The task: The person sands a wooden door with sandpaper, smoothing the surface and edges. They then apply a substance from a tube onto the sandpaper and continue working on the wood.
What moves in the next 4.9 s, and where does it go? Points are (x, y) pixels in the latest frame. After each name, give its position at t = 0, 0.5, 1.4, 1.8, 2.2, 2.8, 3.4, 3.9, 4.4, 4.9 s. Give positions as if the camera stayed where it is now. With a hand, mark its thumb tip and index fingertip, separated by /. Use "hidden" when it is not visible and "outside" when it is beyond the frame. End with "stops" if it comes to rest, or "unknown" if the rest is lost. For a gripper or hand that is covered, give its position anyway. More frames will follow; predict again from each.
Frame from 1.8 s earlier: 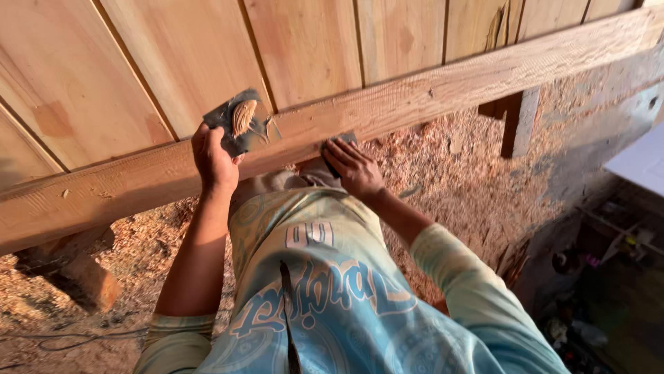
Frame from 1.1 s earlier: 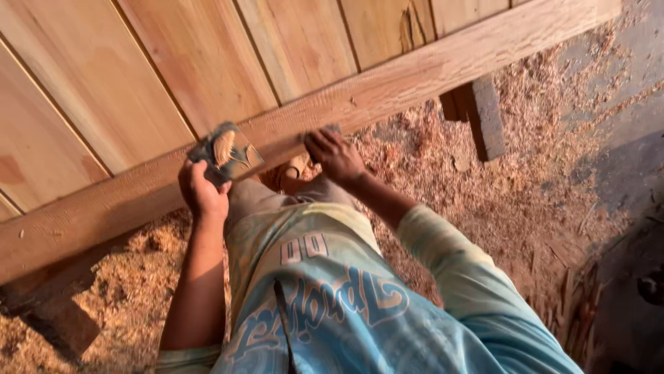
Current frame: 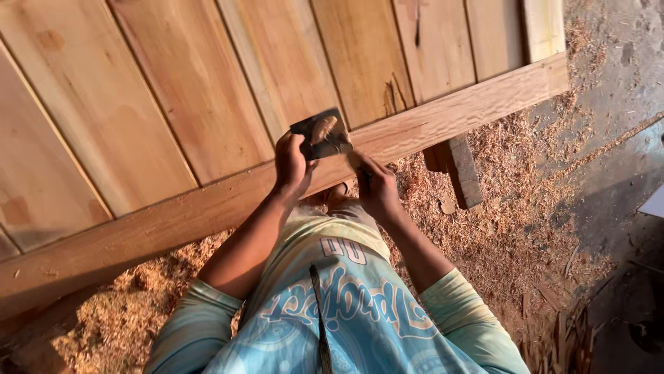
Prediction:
dark square metal putty scraper: (322, 134) (394, 138) (513, 183) (588, 137) (567, 110) (529, 104) (531, 87) stops
dark square metal putty scraper: (358, 164) (455, 166) (577, 180) outside (636, 113) (551, 76) (576, 62) (550, 68) (573, 50) (582, 39)
left hand: (301, 136)/(305, 141) (376, 143)/(383, 140) (499, 188)/(500, 192) (579, 136)/(579, 137) (561, 113)/(556, 108) (518, 108)/(522, 109) (520, 90)/(523, 92) stops
right hand: (357, 166)/(353, 149) (456, 169)/(454, 151) (592, 179)/(586, 171) (663, 137)/(649, 136) (634, 116)/(621, 119) (552, 68)/(537, 70) (575, 54)/(560, 54) (555, 67)/(537, 68) (573, 48)/(559, 46) (585, 32)/(580, 27)

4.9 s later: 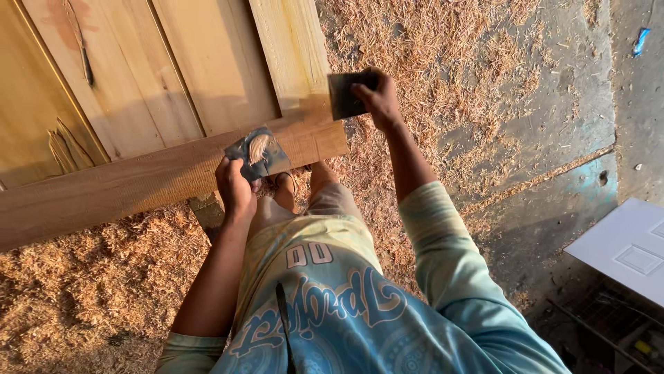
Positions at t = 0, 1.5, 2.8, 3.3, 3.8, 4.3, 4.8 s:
dark square metal putty scraper: (256, 154) (261, 158) (265, 155) (256, 156) (238, 163) (244, 158) (256, 153)
dark square metal putty scraper: (352, 95) (345, 131) (334, 107) (329, 127) (309, 131) (325, 101) (341, 99)
left hand: (240, 159)/(245, 159) (241, 171)/(242, 170) (248, 163)/(252, 165) (239, 159)/(244, 159) (220, 170)/(229, 167) (226, 163)/(231, 162) (237, 158)/(243, 159)
right hand: (350, 87)/(351, 78) (347, 131)/(343, 123) (332, 110)/(317, 108) (332, 127)/(314, 121) (308, 126)/(299, 123) (335, 105)/(316, 107) (342, 106)/(329, 102)

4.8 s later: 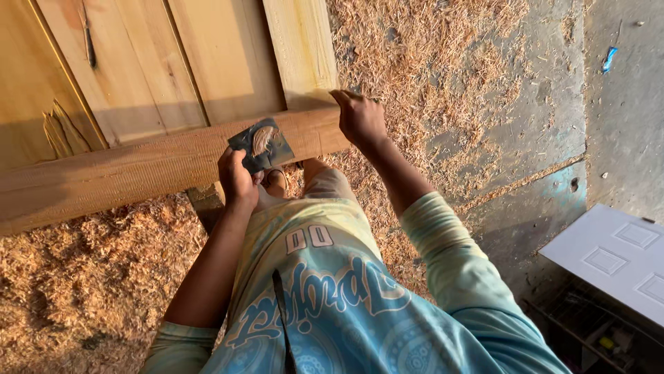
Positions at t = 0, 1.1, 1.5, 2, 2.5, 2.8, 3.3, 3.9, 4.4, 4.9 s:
dark square metal putty scraper: (260, 145) (280, 138) (290, 145) (301, 136) (286, 140) (279, 147) (292, 147) (276, 150) (284, 147) (375, 41)
dark square metal putty scraper: (343, 97) (333, 129) (345, 94) (343, 90) (361, 120) (351, 141) (361, 140) (344, 100) (341, 101) (432, 26)
left hand: (242, 149)/(248, 150) (263, 151)/(272, 147) (277, 158)/(283, 155) (286, 149)/(291, 145) (270, 156)/(273, 153) (264, 156)/(268, 156) (273, 157)/(279, 156) (260, 163)/(265, 160) (270, 158)/(275, 158) (362, 58)/(366, 51)
right hand: (345, 104)/(332, 99) (341, 136)/(331, 133) (350, 100)/(342, 88) (352, 99)/(343, 87) (365, 127)/(361, 109) (352, 150)/(348, 133) (373, 139)/(352, 136) (350, 103)/(324, 106) (348, 97)/(327, 95) (442, 39)/(430, 22)

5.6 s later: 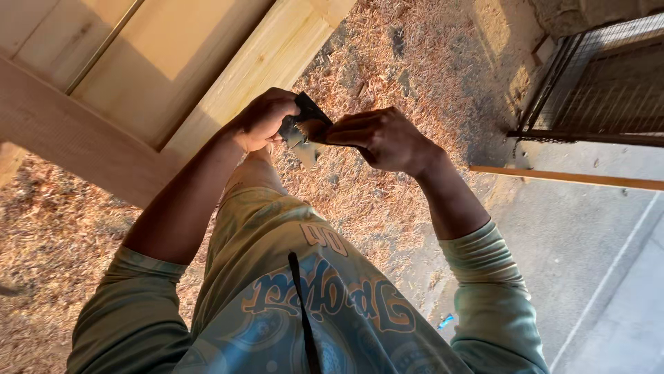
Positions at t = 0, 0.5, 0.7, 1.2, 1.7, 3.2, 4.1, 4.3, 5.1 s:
dark square metal putty scraper: (305, 129) outside (221, 8) (259, 46) (254, 62) (260, 29) (301, 39) (339, 33) outside
dark square metal putty scraper: (337, 138) outside (317, 11) (313, 12) (329, 9) (330, 54) (366, 57) (397, 45) (367, 49)
left hand: (296, 110)/(300, 110) outside (199, 3)/(207, 3) (239, 44)/(247, 51) (232, 60)/(238, 61) (238, 15)/(250, 17) (287, 28)/(293, 31) (326, 27)/(333, 31) outside
right hand: (345, 136)/(321, 143) outside (324, 21)/(304, 4) (317, 19)/(301, 10) (328, 19)/outside (324, 60)/(323, 44) (371, 56)/(364, 52) (396, 55)/(397, 42) (370, 43)/(363, 32)

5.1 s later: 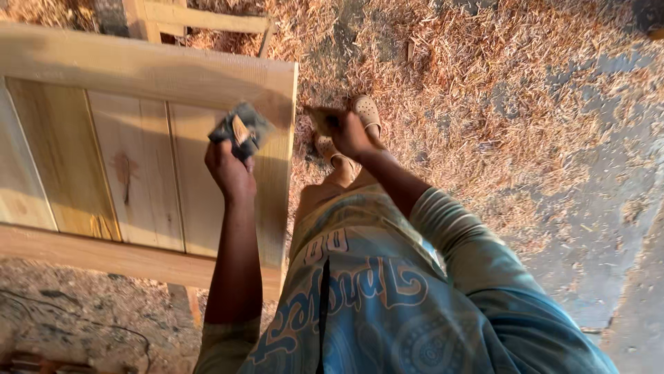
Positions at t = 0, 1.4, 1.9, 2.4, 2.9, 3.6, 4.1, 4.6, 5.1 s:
dark square metal putty scraper: (240, 130) (245, 163) (256, 156) (239, 157) (221, 192) (162, 215) (150, 221) (183, 232) (201, 225)
dark square metal putty scraper: (325, 121) (308, 116) (315, 150) (283, 160) (254, 131) (129, 221) (159, 221) (120, 197) (138, 202)
left hand: (225, 136)/(230, 128) (230, 169)/(237, 166) (241, 161)/(246, 159) (231, 174)/(234, 172) (219, 205)/(219, 200) (153, 223)/(159, 212) (153, 238)/(153, 233) (188, 242)/(187, 237) (207, 235)/(201, 228)
right hand: (323, 116)/(314, 106) (303, 119)/(299, 102) (313, 153)/(306, 140) (285, 164)/(268, 155) (255, 127)/(245, 121) (129, 210)/(124, 226) (151, 211)/(155, 222) (117, 191)/(113, 196) (146, 196)/(134, 209)

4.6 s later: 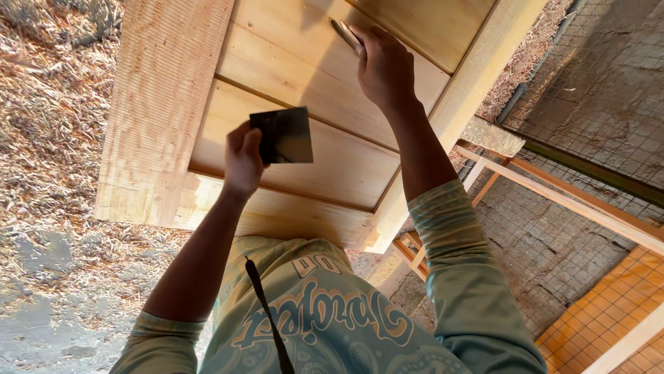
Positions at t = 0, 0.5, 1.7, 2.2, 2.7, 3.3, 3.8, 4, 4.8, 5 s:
dark square metal putty scraper: (281, 136) (280, 156) (305, 98) (311, 114) (260, 95) (272, 122) (278, 127) (271, 128) (261, 127) (268, 122)
dark square metal putty scraper: (349, 38) (329, 55) (368, 116) (363, 120) (350, 40) (354, 52) (378, 55) (340, 25) (342, 54) (359, 80)
left hand: (257, 128)/(271, 138) (258, 149)/(274, 152) (287, 105)/(294, 95) (295, 110)/(307, 101) (247, 106)/(250, 98) (259, 128)/(265, 123) (266, 132)/(270, 129) (259, 133)/(265, 128) (250, 134)/(253, 131) (254, 128)/(260, 124)
right hand: (360, 46)/(353, 25) (332, 72)/(322, 42) (370, 128)/(377, 101) (367, 135)/(355, 119) (364, 49)/(355, 25) (366, 67)/(340, 51) (384, 58)/(375, 44) (345, 44)/(339, 17) (353, 72)/(329, 53) (367, 98)/(347, 78)

